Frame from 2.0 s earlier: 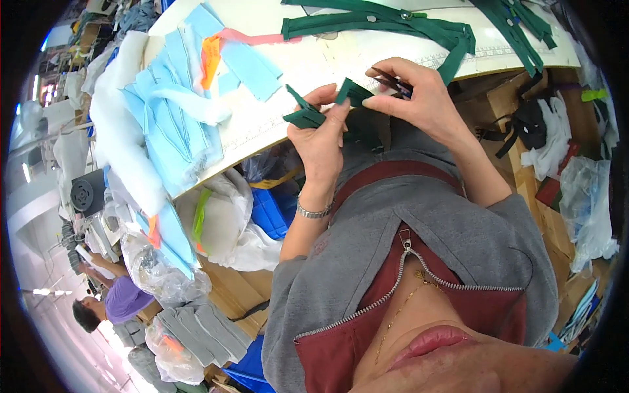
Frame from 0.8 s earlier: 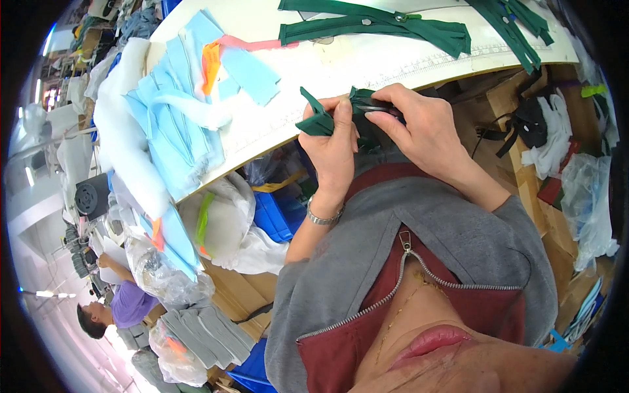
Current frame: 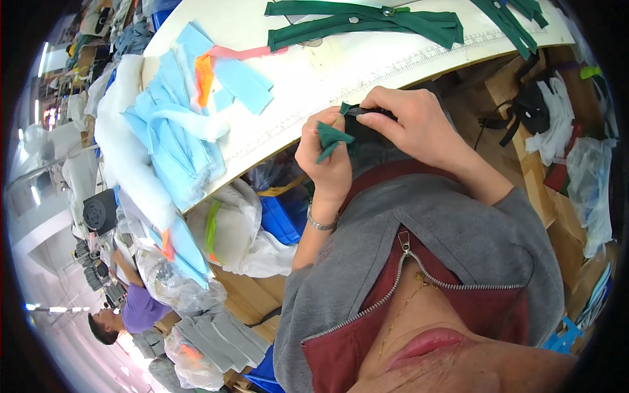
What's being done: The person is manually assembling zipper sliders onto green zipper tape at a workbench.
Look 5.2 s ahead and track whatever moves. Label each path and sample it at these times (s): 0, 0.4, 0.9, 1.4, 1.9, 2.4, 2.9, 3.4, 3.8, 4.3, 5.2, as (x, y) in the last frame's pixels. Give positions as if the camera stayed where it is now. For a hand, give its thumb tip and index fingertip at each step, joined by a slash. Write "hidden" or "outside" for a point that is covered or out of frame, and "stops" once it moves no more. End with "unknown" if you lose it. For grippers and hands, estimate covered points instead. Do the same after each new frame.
black thread snips: (371, 112) (379, 113) (386, 109) (417, 101) (423, 100) (428, 99) (387, 43) (340, 24) outside (386, 29) (424, 85)
green zipper: (332, 140) (349, 146) (326, 130) (298, 113) (296, 137) (236, 177) (229, 136) (383, 114) (328, 120) (330, 105) (342, 111)
green zipper: (352, 114) (357, 112) (367, 119) (398, 111) (353, 134) (342, 125) (328, 62) (331, 56) stops
green zipper: (354, 22) (354, 22) (354, 22) (354, 22) (354, 22) (354, 22) (354, 22) (318, 27) outside outside (383, 109)
small white label: hidden hidden hidden (337, 97) (363, 87) (363, 87) (363, 87) (379, 96) hidden hidden hidden
left hand: (338, 119)/(335, 118) (349, 118)/(346, 118) (347, 120)/(340, 121) (329, 110)/(320, 88) (317, 128)/(316, 123) (252, 160)/(248, 151) (244, 115)/(234, 104) (367, 125)/(374, 94) (348, 112)/(349, 103) (363, 96)/(365, 84) (376, 103)/(372, 107)
right hand: (367, 116)/(375, 105) (369, 114)/(378, 104) (372, 126)/(374, 124) (402, 111)/(400, 118) (394, 150)/(390, 139) (418, 121)/(417, 105) (385, 54)/(385, 45) (345, 25)/(340, 14) outside outside (403, 95)/(394, 89)

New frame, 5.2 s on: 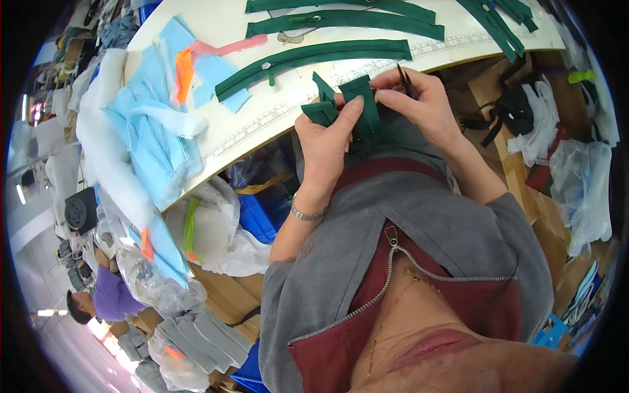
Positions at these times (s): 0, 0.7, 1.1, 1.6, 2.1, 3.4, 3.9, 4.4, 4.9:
black thread snips: (406, 84) (388, 101) (388, 110) (403, 102) (401, 106) (444, 98) (435, 103) (430, 90) (420, 92)
green zipper: (320, 108) (308, 110) (319, 119) (297, 119) (300, 117) (197, 159) (358, 127) (339, 114) (331, 115)
green zipper: (362, 106) (354, 104) (375, 135) (365, 117) (365, 123) (336, 117) (417, 130) (390, 115) (377, 115)
left hand: (356, 101)/(351, 105) (344, 103)/(343, 102) (357, 119)/(359, 109) (332, 111)/(335, 99) (335, 117)/(334, 102) (215, 135)/(213, 132) (383, 135)/(374, 99) (379, 118)/(375, 114) (368, 113)/(362, 108)
right hand: (384, 93)/(374, 87) (365, 122)/(366, 117) (374, 124)/(364, 142) (374, 119)/(376, 117) (375, 125)/(378, 122) (428, 120)/(426, 112) (418, 133)/(405, 114) (409, 105)/(399, 100) (397, 110)/(391, 104)

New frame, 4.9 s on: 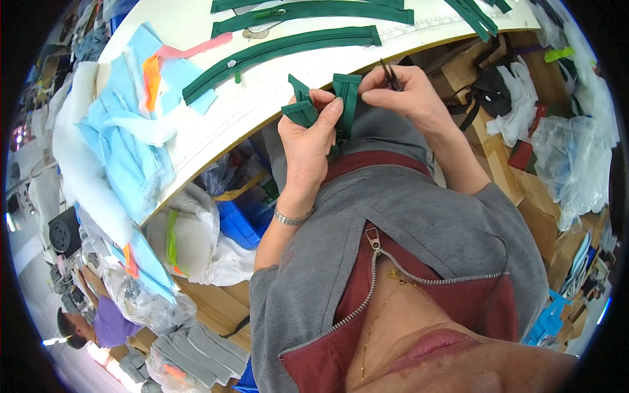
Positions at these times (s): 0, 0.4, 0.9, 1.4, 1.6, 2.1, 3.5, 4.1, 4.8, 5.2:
black thread snips: (391, 77) (379, 83) (378, 99) (383, 103) (381, 108) (389, 93) (361, 103) (351, 111) stops
green zipper: (300, 109) (295, 111) (293, 106) (317, 113) (330, 116) (275, 122) (294, 117) (310, 118) (316, 119) (304, 119)
green zipper: (346, 101) (348, 101) (345, 119) (351, 117) (357, 125) (350, 113) (340, 115) (341, 123) (340, 131) (337, 128)
left hand: (338, 102)/(332, 99) (330, 100)/(323, 96) (323, 104)/(333, 103) (333, 116)/(328, 107) (335, 123)/(330, 114) (318, 113)/(322, 111) (325, 111)/(329, 109) (330, 116)/(330, 120) (331, 125)/(329, 127) (326, 117)/(328, 121)
right hand: (368, 97)/(362, 92) (355, 95)/(353, 95) (351, 113)/(347, 109) (357, 112)/(352, 104) (360, 115)/(355, 108) (363, 110)/(359, 108) (365, 115)/(360, 87) (362, 118)/(363, 103) (362, 124)/(365, 112) (353, 119)/(352, 107)

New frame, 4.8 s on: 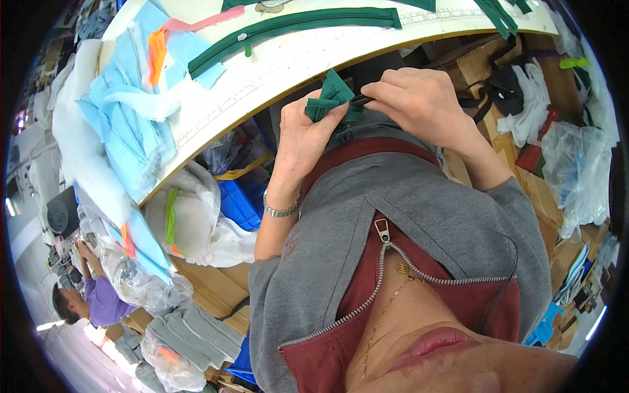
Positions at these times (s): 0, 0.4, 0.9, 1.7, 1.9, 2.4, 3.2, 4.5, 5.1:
black thread snips: (362, 100) (361, 97) (367, 102) (375, 91) (382, 105) (384, 99) (363, 95) (363, 106) (383, 83)
green zipper: (327, 99) (314, 98) (333, 101) (335, 98) (346, 103) (300, 97) (327, 103) (331, 104) (320, 105)
green zipper: (352, 113) (349, 110) (357, 114) (358, 114) (361, 120) (351, 103) (355, 109) (354, 96) (345, 84)
left hand: (343, 107)/(340, 109) (338, 98)/(340, 103) (349, 106)/(346, 109) (342, 106)/(338, 94) (340, 107)/(340, 90) (335, 95)/(327, 90) (341, 108)/(336, 101) (335, 98)/(331, 89) (350, 117)/(342, 108)
right hand: (375, 108)/(379, 95) (366, 102)/(365, 90) (375, 109)/(380, 98) (360, 104)/(361, 97) (361, 107)/(360, 91) (356, 107)/(359, 95) (371, 106)/(373, 88) (350, 112)/(354, 99) (349, 97)/(349, 89)

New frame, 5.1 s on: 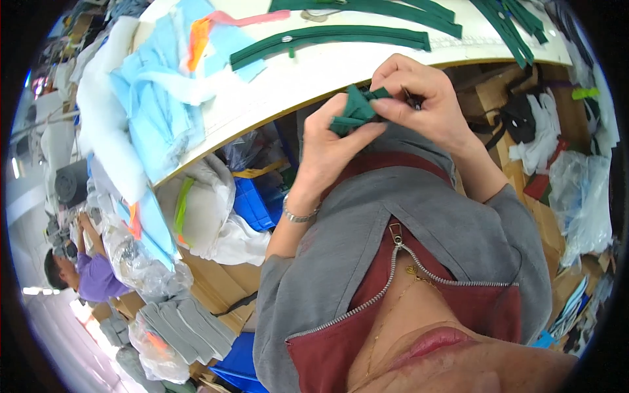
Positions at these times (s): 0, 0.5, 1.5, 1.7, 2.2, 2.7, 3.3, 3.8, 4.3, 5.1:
black thread snips: (411, 98) (403, 114) (388, 13) (419, 18) (386, 2) (422, 6) (431, 96) (418, 88) (422, 105) (413, 107)
green zipper: (351, 113) (199, 122) (261, 93) (267, 81) (230, 121) (294, 92) (332, 77) (328, 84) (316, 83) (336, 91)
green zipper: (377, 95) (310, 103) (323, 43) stops
green zipper: (366, 5) (366, 5) (366, 5) (366, 5) (346, 1) outside (370, 61) (394, 94) (384, 90) (383, 112)
left hand: (377, 127)/(370, 118) (234, 98)/(224, 102) (266, 100)/(254, 83) (267, 96)/(258, 75) (251, 104)/(249, 98) (322, 79)/(335, 67) (371, 77)/(368, 70) (366, 81)/(364, 81) (359, 87)/(345, 82) (366, 89)/(370, 97)
right hand: (380, 107)/(380, 100) (390, 139)/(396, 129) (384, 15)/(383, 7) (405, 24)/(407, 6) (384, 5)/outside (407, 9)/(411, 0) (406, 98)/(403, 89) (395, 94)/(403, 100) (391, 106)/(403, 87) (388, 107)/(389, 110)

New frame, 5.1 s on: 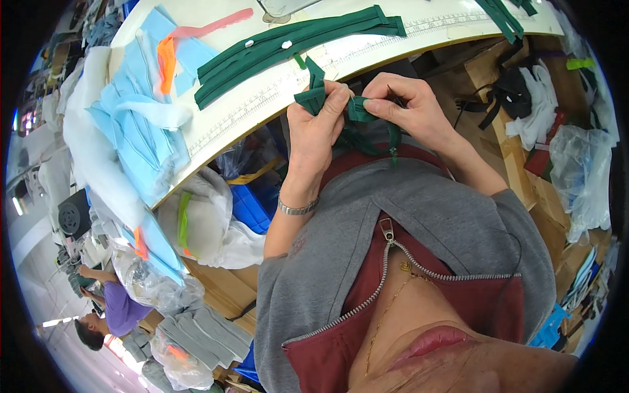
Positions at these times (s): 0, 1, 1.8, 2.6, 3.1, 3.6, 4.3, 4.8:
black thread snips: (397, 100) (399, 86) (378, 92) (377, 94) (380, 97) (385, 92) (389, 108) (394, 97)
green zipper: (312, 94) (307, 104) (316, 106) (317, 107) (322, 109) (316, 106) (349, 112) (314, 112)
green zipper: (362, 114) (347, 91) (349, 90) (353, 97) (354, 100) (351, 93) (372, 119) (368, 119)
left hand: (342, 88)/(348, 95) (340, 93)/(332, 96) (352, 103)/(347, 91) (352, 106)/(346, 96) (354, 111)/(350, 101) (355, 104)/(348, 98) (350, 119)/(349, 105) (353, 114)/(353, 114)
right hand: (369, 104)/(371, 106) (381, 92)/(380, 62) (375, 100)/(379, 87) (370, 102)/(376, 90) (371, 104)/(378, 94) (364, 105)/(367, 101) (373, 114)/(371, 102) (374, 115)/(370, 114)

